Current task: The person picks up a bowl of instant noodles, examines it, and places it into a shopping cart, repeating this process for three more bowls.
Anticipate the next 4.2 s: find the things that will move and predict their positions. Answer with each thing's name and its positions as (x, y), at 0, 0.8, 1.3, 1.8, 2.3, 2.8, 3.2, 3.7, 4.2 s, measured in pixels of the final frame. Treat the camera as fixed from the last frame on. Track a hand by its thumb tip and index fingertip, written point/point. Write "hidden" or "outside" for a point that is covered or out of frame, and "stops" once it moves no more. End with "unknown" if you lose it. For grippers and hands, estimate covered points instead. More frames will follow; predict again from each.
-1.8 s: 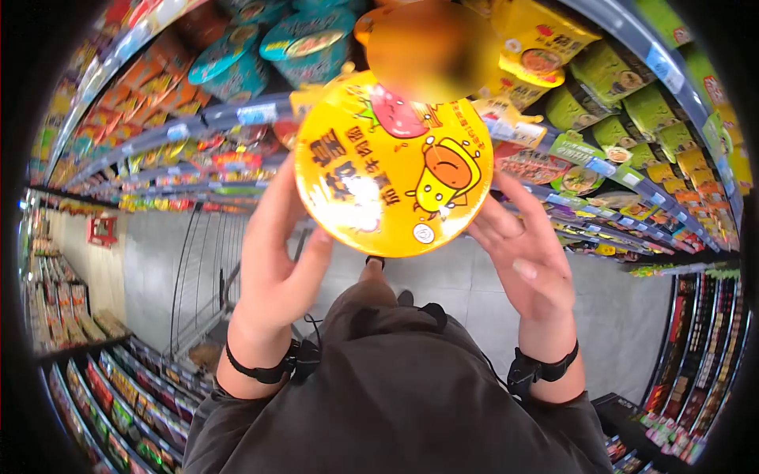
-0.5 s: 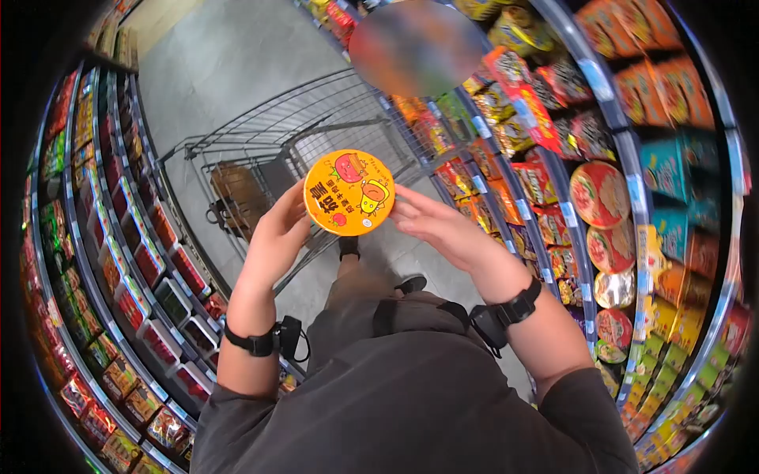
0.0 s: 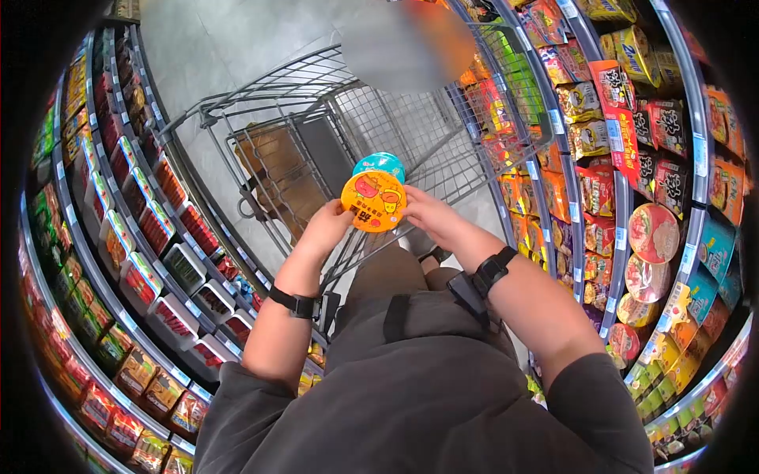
orange instant noodle bowl: (374, 201) (371, 188) (360, 187) stops
yellow instant noodle bowl: (678, 365) (678, 365) (678, 365) (678, 365) (678, 365) (678, 365) (678, 365) (672, 378) (651, 392)
left hand: (348, 215)/(347, 206) (349, 201)/(346, 194) (398, 177)/(381, 143) (541, 246)/(543, 213) (650, 349)/(658, 339) (683, 375)/(692, 375) (681, 371)/(686, 367) (670, 389)/(685, 380) (636, 415)/(654, 405)
right hand: (400, 212)/(386, 191) (410, 192)/(404, 176) (562, 252)/(551, 236) (564, 355)/(562, 344) (592, 393)/(595, 382) (647, 409)/(657, 401) (661, 400)/(671, 391) (649, 408)/(660, 401) (633, 413)/(647, 398)

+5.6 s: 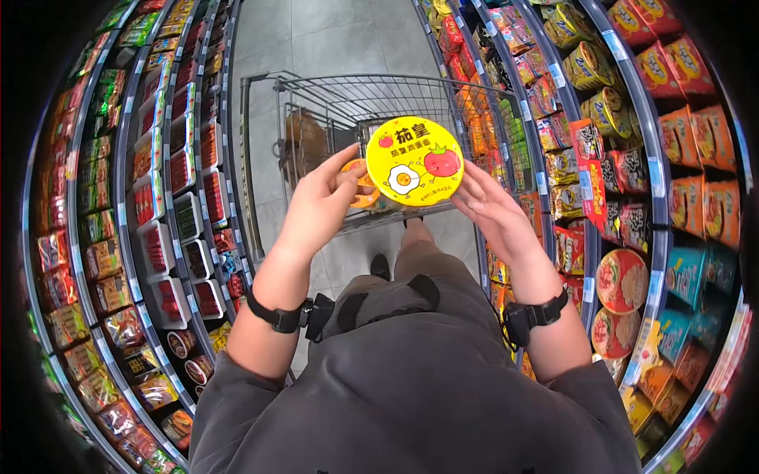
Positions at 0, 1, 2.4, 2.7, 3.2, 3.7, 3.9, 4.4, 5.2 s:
yellow instant noodle bowl: (414, 162) (420, 188) stops
left hand: (355, 176)/(356, 149) (415, 192)/(403, 195) (278, 201)/(287, 186) (326, 206)/(337, 190) (495, 276)/(506, 262) (587, 396)/(597, 391) (599, 416)/(608, 413) (629, 424)/(646, 414) (630, 422)/(654, 411)
right hand: (474, 201)/(460, 162) (437, 174)/(429, 171) (483, 275)/(476, 263) (509, 316)/(503, 303) (528, 400)/(529, 389) (528, 456)/(532, 448) (537, 462)/(542, 454) (595, 458)/(607, 452) (608, 455)/(621, 451)

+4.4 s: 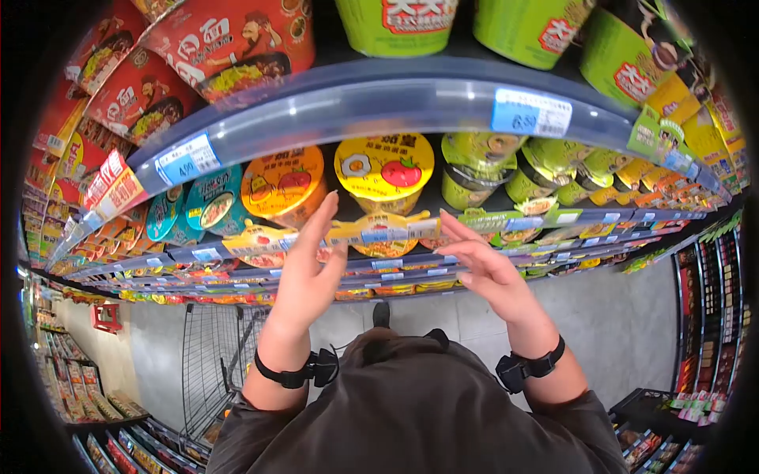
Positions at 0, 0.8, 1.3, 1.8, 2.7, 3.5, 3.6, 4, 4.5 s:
yellow instant noodle bowl: (383, 169) (383, 178) (372, 283) (315, 358) (182, 432) (236, 381) (246, 382) stops
left hand: (343, 245)/(331, 198) (353, 233)/(329, 174) (331, 348)/(304, 295) (283, 400)/(265, 365) (189, 460)/(177, 447) (228, 389)/(233, 387) (233, 387)/(238, 389) (241, 386)/(247, 388) (243, 388)/(247, 390)
right hand: (459, 280)/(442, 253) (444, 254)/(422, 230) (458, 345)/(433, 340) (384, 387)/(355, 344) (182, 436)/(175, 418) (223, 374)/(227, 374) (237, 376)/(241, 376) (228, 376)/(234, 376) (223, 378)/(232, 376)

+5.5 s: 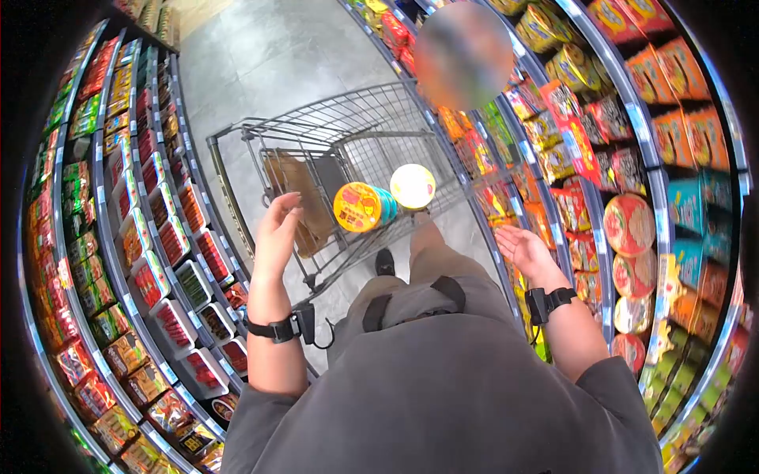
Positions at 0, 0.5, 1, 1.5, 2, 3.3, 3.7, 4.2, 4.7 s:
orange instant noodle bowl: (685, 284) (685, 284) (685, 284) (685, 284) (685, 284) (682, 329) (659, 362) (638, 369) (565, 295)
left hand: (296, 211)/(297, 195) (364, 217)/(371, 196) (547, 266)/(554, 249) (612, 338)/(619, 328) (657, 336)/(665, 324) (683, 335)/(693, 321) (656, 384)/(672, 364) (632, 393)/(649, 375) (534, 351)/(546, 301)
right hand: (514, 231)/(504, 226) (541, 288)/(534, 280) (570, 370)/(567, 359) (579, 414)/(580, 404) (620, 395)/(622, 384) (676, 380)/(688, 355) (640, 415)/(656, 386) (631, 418)/(642, 384) (600, 366)/(602, 309)

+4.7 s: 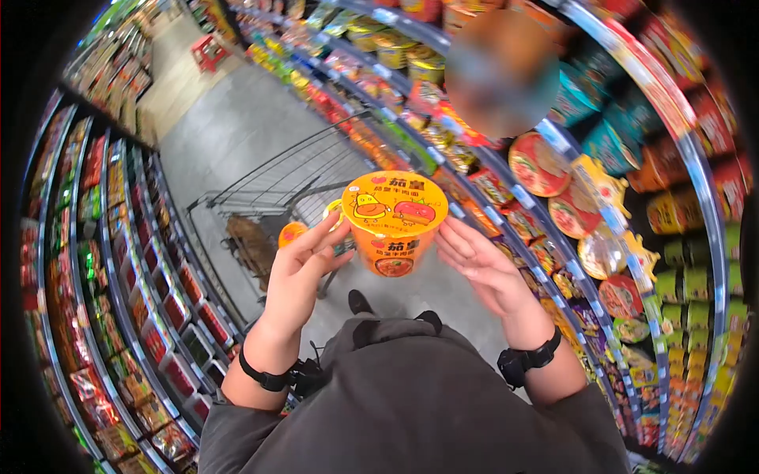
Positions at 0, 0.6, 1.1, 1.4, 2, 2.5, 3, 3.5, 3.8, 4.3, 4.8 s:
orange instant noodle bowl: (394, 218) (273, 208) (292, 184) (323, 202) (332, 209) stops
left hand: (328, 250)/(338, 214) (251, 239)/(255, 221) (268, 198)/(279, 197) (308, 216)/(313, 223) (319, 222)/(326, 229) (279, 214)/(285, 215) (244, 242)/(250, 236) (258, 231)/(265, 225) (320, 200)/(329, 196) (503, 203)/(508, 197) (554, 178)/(558, 168)
right hand: (468, 271)/(448, 218) (306, 218)/(300, 190) (321, 175)/(315, 169) (341, 192)/(338, 193) (346, 193)/(345, 197) (358, 179)/(355, 184) (408, 221)/(399, 219) (450, 237)/(441, 230) (515, 272)/(504, 260) (599, 313)/(592, 300) (641, 271)/(629, 253)

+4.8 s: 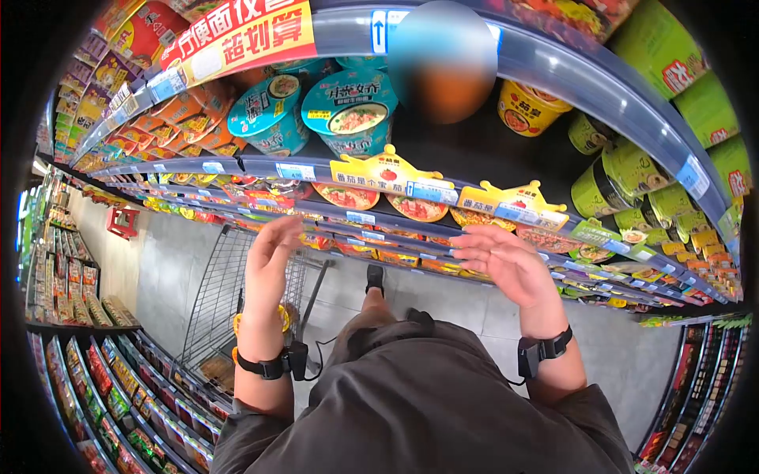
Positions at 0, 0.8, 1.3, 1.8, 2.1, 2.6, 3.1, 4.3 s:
teal instant noodle bowl: (350, 111) (353, 145) (350, 178) (340, 278) (287, 316) (203, 382) (185, 383) (247, 328)
left hand: (291, 240)/(297, 219) (312, 153)/(311, 114) (293, 228)/(286, 172) (295, 333)/(281, 289) (257, 371)/(238, 335) (198, 422)/(178, 401) (185, 416)/(169, 401) (238, 333)/(246, 334)
right hand: (499, 243)/(469, 227) (429, 154)/(412, 127) (462, 238)/(417, 167) (418, 310)/(381, 269) (342, 339)/(314, 304) (210, 399)/(201, 374) (181, 392)/(176, 375) (236, 314)/(243, 315)

